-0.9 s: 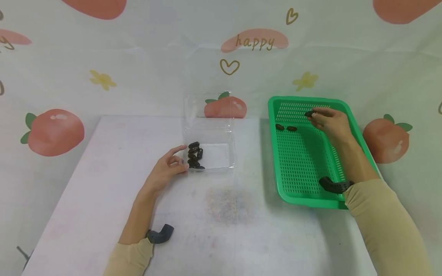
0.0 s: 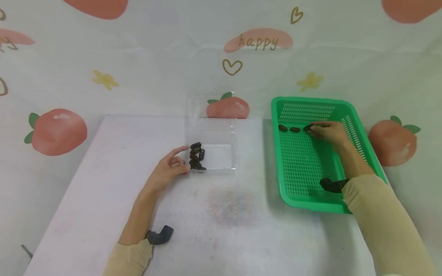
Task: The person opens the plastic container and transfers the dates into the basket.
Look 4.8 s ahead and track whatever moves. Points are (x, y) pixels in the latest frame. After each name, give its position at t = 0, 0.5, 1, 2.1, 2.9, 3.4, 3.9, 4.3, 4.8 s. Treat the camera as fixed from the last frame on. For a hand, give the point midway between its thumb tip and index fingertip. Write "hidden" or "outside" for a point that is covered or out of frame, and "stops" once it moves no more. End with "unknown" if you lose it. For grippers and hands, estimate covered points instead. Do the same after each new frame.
right hand: (312, 124) (311, 130) (310, 122) (292, 111) (258, 118) (230, 124) (220, 129) (212, 134) (205, 140)

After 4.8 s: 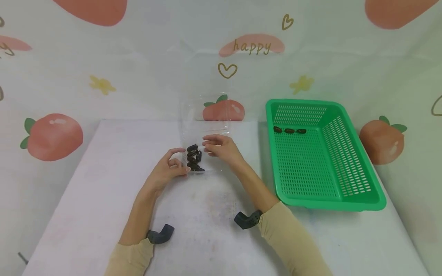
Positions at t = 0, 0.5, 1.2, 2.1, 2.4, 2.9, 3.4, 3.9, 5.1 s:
dark brown date: (199, 156) (199, 156) (199, 156) (199, 157) (199, 153) (197, 146) (213, 143) (236, 129) (280, 122)
right hand: (202, 142) (199, 148) (199, 155) (197, 155) (198, 150) (197, 143) (212, 144) (236, 128) (283, 122)

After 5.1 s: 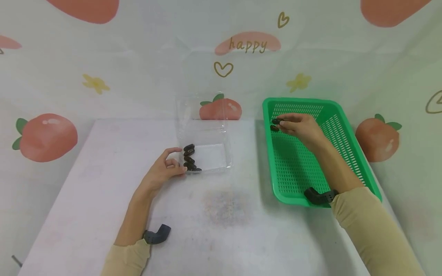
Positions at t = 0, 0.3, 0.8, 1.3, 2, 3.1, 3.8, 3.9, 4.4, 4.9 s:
dark brown date: (277, 121) (278, 123) (276, 128) (276, 133) stops
right hand: (279, 120) (281, 122) (281, 126) (278, 132) (277, 135) (283, 119) (263, 117) (259, 119) (233, 124) (211, 130)

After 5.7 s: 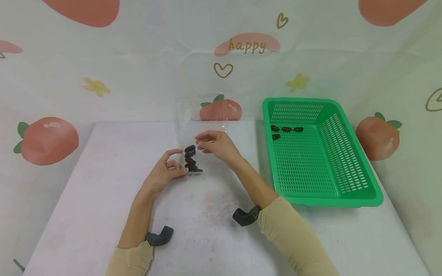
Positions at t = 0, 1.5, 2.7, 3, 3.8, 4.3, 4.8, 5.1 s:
dark brown date: (190, 154) (190, 154) (191, 153) (190, 150) (207, 130) (241, 121) (262, 119) (274, 122)
right hand: (195, 141) (191, 154) (189, 153) (189, 149) (209, 128) (243, 119) (265, 118) (277, 121)

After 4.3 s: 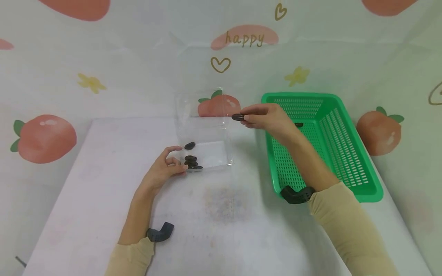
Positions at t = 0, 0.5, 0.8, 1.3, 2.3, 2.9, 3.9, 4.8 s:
dark brown date: (238, 117) (260, 115) (273, 118) (285, 121) (286, 131) stops
right hand: (241, 115) (263, 113) (276, 117) (289, 119) (291, 130) (294, 128) (279, 111) (242, 119)

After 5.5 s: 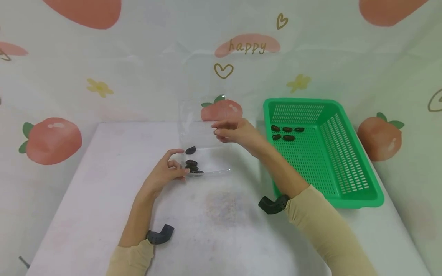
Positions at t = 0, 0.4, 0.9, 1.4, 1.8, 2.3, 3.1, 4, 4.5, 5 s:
dark brown date: (191, 163) (191, 163) (191, 163) (191, 163) (191, 163) (191, 162) (191, 159) (191, 145) (215, 133) (242, 125)
right hand: (213, 130) (198, 131) (190, 141) (190, 149) (190, 157) (188, 164) (189, 158) (190, 145) (215, 132) (242, 125)

